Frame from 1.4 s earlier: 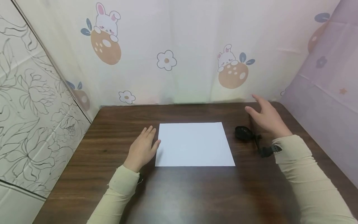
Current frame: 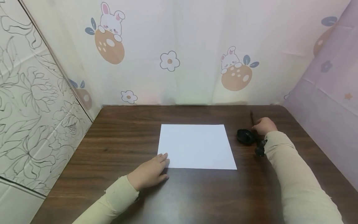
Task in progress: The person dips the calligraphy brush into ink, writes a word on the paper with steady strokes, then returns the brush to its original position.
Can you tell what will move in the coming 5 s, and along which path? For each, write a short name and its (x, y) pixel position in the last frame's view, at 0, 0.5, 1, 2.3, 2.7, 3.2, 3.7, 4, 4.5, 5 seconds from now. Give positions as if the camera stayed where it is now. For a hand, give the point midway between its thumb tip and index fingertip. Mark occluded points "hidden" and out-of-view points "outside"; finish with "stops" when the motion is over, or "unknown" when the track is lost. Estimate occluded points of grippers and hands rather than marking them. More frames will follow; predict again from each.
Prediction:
dark calligraphy brush: (255, 130) (254, 130) (258, 121) (265, 100) (256, 111) (251, 115) (261, 109) (265, 104) (250, 93) (217, 91)
right hand: (262, 126) (262, 126) (265, 115) (271, 101) (260, 113) (255, 117) (264, 112) (269, 107) (251, 96) (221, 93)

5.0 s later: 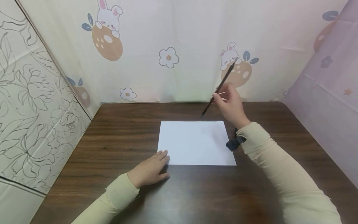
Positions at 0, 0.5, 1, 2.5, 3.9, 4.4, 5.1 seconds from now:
dark calligraphy brush: (218, 89) (189, 92) (177, 98) (169, 112) (173, 108) stops
right hand: (221, 91) (193, 95) (181, 102) (172, 114) (177, 111) stops

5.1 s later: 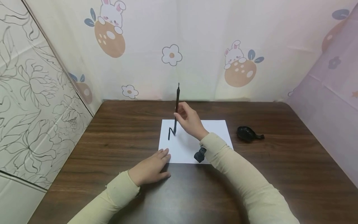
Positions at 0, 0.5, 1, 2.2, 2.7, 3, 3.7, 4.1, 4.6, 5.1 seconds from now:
dark calligraphy brush: (177, 110) (179, 111) (180, 108) (179, 106) (184, 103) (184, 106) (182, 109) (182, 110) (183, 111) (185, 113)
right hand: (180, 111) (182, 112) (183, 109) (183, 107) (187, 105) (187, 108) (185, 112) (185, 113) (186, 113) (188, 115)

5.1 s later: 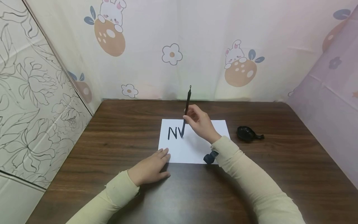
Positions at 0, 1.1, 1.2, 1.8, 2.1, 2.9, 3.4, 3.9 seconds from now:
right hand: (189, 114) (192, 111) (192, 110) (194, 108) (195, 107) (195, 111) (195, 113) (196, 116)

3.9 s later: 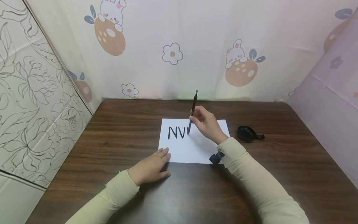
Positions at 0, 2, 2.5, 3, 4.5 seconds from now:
dark calligraphy brush: (192, 113) (200, 107) (199, 109) (198, 111) (206, 106)
right hand: (196, 116) (203, 110) (202, 112) (201, 114) (209, 108)

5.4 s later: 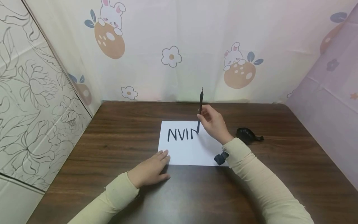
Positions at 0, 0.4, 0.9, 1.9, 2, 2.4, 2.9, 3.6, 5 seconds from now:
dark calligraphy brush: (200, 111) (198, 113) (192, 115) (213, 105) (213, 106) (212, 108) (210, 110) (209, 113) (219, 104)
right hand: (204, 113) (202, 115) (197, 117) (216, 108) (216, 108) (215, 109) (213, 112) (212, 115) (222, 107)

